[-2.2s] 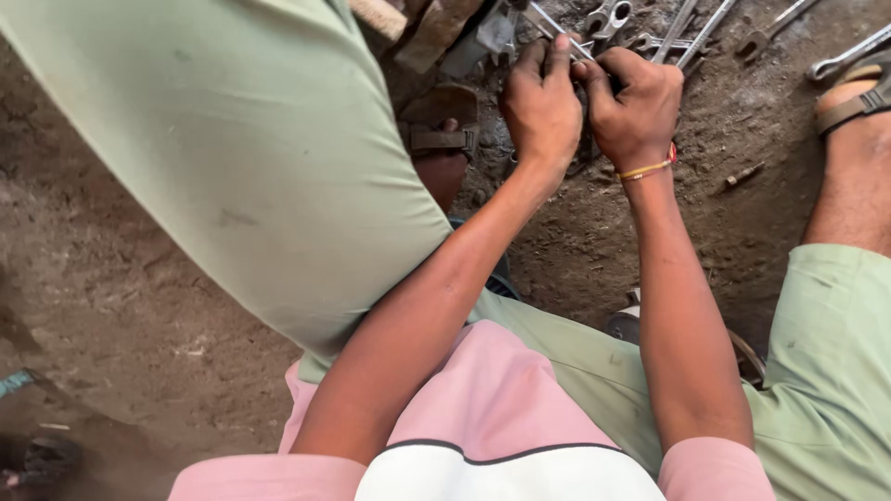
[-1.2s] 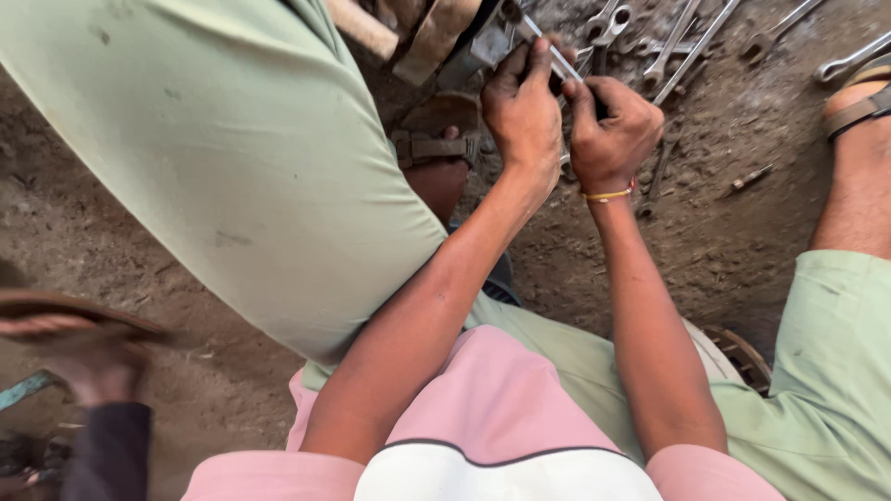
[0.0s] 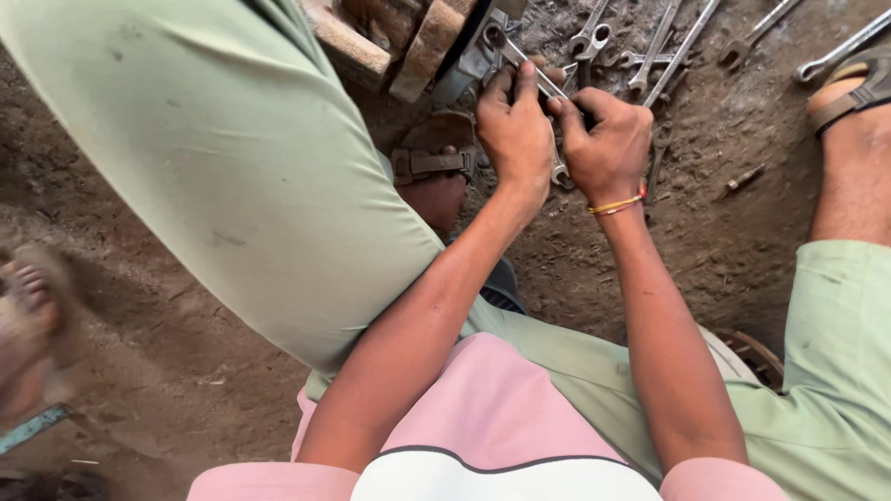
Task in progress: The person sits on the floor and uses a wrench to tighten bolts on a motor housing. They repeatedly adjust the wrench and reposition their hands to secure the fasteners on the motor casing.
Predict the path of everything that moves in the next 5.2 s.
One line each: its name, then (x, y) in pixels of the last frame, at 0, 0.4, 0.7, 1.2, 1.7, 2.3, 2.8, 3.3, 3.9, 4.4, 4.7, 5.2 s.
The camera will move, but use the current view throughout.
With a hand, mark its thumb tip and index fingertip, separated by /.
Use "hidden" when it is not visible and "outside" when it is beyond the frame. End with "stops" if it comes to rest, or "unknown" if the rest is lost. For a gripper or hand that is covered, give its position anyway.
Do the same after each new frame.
silver ring wrench: (553, 89) (551, 85) (555, 79) (554, 78) (556, 91) (572, 61) (585, 54) (580, 50) (575, 46) (523, 107) (534, 99) (544, 90)
left hand: (526, 67)/(544, 67) (526, 61)/(544, 61) (531, 57)/(548, 57) (531, 58)/(549, 56) (487, 63)/(505, 98) (543, 77)/(530, 105) (447, 59)/outside (468, 41)/outside (466, 67)/outside (467, 60)/outside (465, 68)/(480, 33) (465, 65)/(480, 33)
right hand: (559, 98)/(568, 108) (556, 92)/(570, 105) (562, 83)/(570, 92) (558, 88)/(580, 104) (554, 102)/(583, 118) (575, 67)/(613, 69) outside/(640, 22) unknown

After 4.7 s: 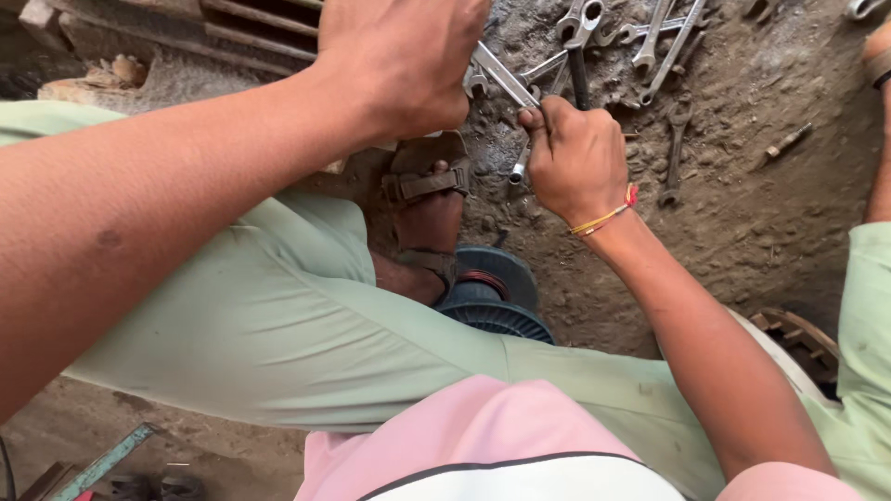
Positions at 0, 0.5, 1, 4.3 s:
silver ring wrench: (523, 97) (534, 84) outside (517, 87)
left hand: (437, 85)/(447, 43) (436, 81)/(447, 43) (449, 76)/outside (442, 71)/(439, 45)
right hand: (530, 109)/(546, 131) (536, 91)/(565, 113) outside (515, 106)/(542, 128)

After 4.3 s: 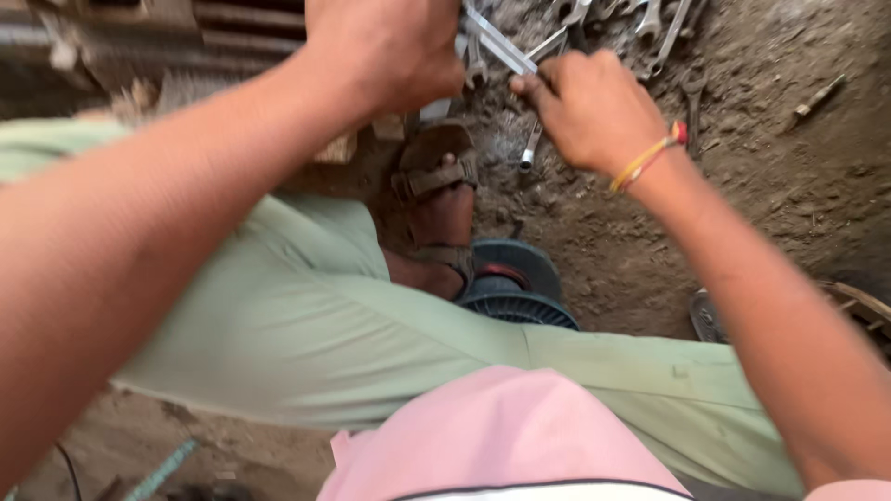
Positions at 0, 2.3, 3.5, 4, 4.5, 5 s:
silver ring wrench: (521, 64) outside (533, 5) (515, 40) (513, 36) (524, 37)
left hand: (440, 54)/(435, 28) (433, 21)/outside (442, 29)/outside (439, 32)/outside (428, 29)/outside (436, 34)/outside
right hand: (520, 83)/(552, 105) outside outside/(549, 4) (528, 41)/(532, 62) (526, 43)/(524, 48) (527, 31)/(556, 49)

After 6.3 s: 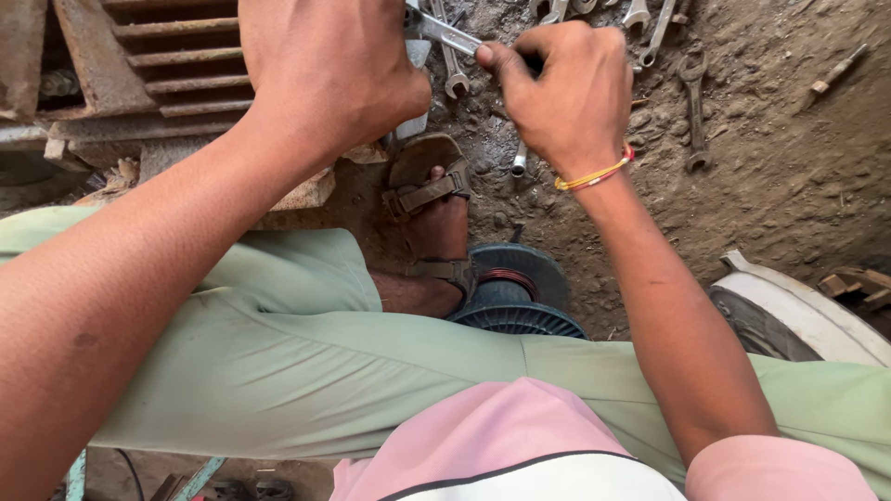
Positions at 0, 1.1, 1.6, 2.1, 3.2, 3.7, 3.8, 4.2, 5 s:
silver ring wrench: (479, 49) (491, 57) (477, 53) (474, 54) hidden outside outside outside (473, 44)
left hand: (385, 63)/(379, 36) (396, 57)/(382, 27) (390, 54)/(378, 24) (375, 61)/(382, 1) (384, 57)/outside (378, 52)/outside (381, 55)/outside (380, 55)/outside (399, 40)/outside
right hand: (481, 42)/(513, 69) (504, 46)/(531, 76) (476, 50)/(516, 83) (480, 49)/(513, 77) unknown

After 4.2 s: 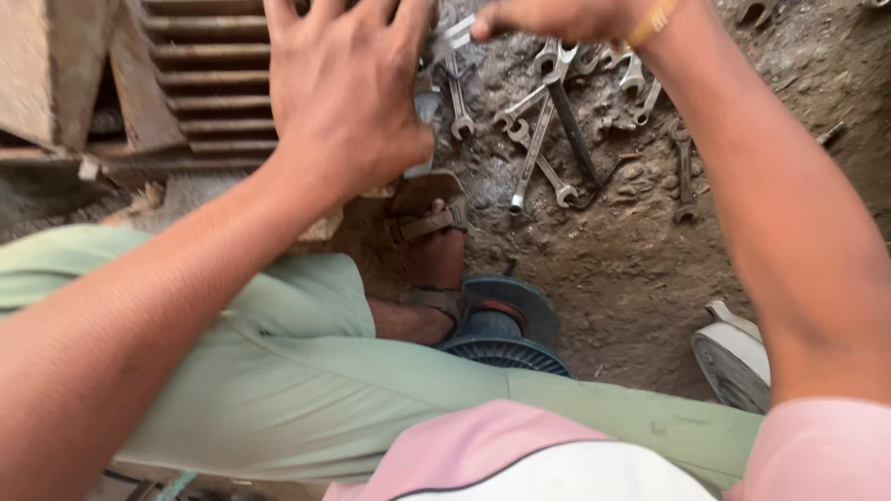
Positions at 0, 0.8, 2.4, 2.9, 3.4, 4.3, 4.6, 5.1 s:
silver ring wrench: (479, 24) (482, 102) hidden (492, 105) (484, 102) hidden hidden hidden
left hand: (396, 108)/(414, 14) (414, 96)/(417, 16) (398, 100)/(411, 4) (393, 97)/outside (403, 98)/(405, 5) (392, 107)/(416, 13) (392, 103)/(406, 3) (400, 96)/(417, 9)
right hand: (474, 25)/(499, 29) (483, 108)/(498, 111) unknown

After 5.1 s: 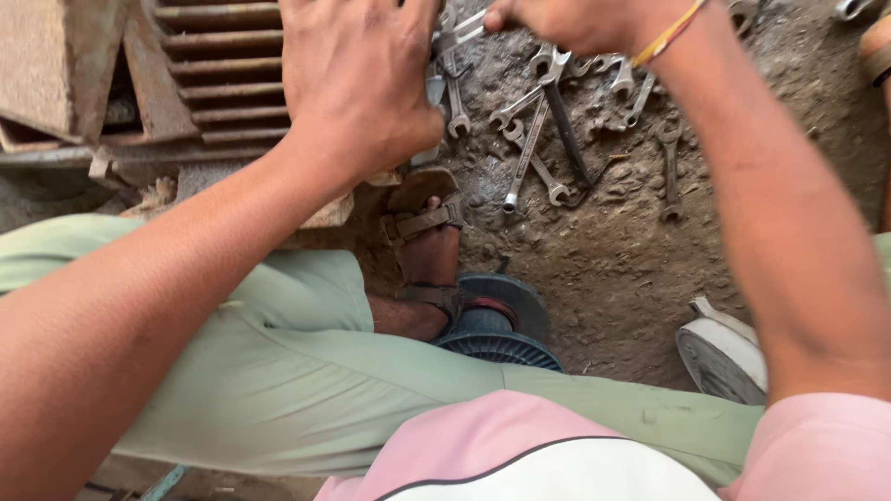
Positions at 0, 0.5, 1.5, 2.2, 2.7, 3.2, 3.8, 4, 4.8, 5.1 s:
silver ring wrench: hidden hidden (490, 97) (493, 103) (493, 68) (489, 96) (497, 41) (484, 12) (486, 107) (490, 97)
left hand: (403, 90)/(424, 6) (397, 93)/(410, 8) (405, 90)/(411, 24) (414, 92)/(416, 22) (401, 84)/(411, 28) (405, 92)/(407, 19) (397, 97)/(416, 13) (395, 89)/outside (397, 94)/outside (395, 97)/(405, 17)

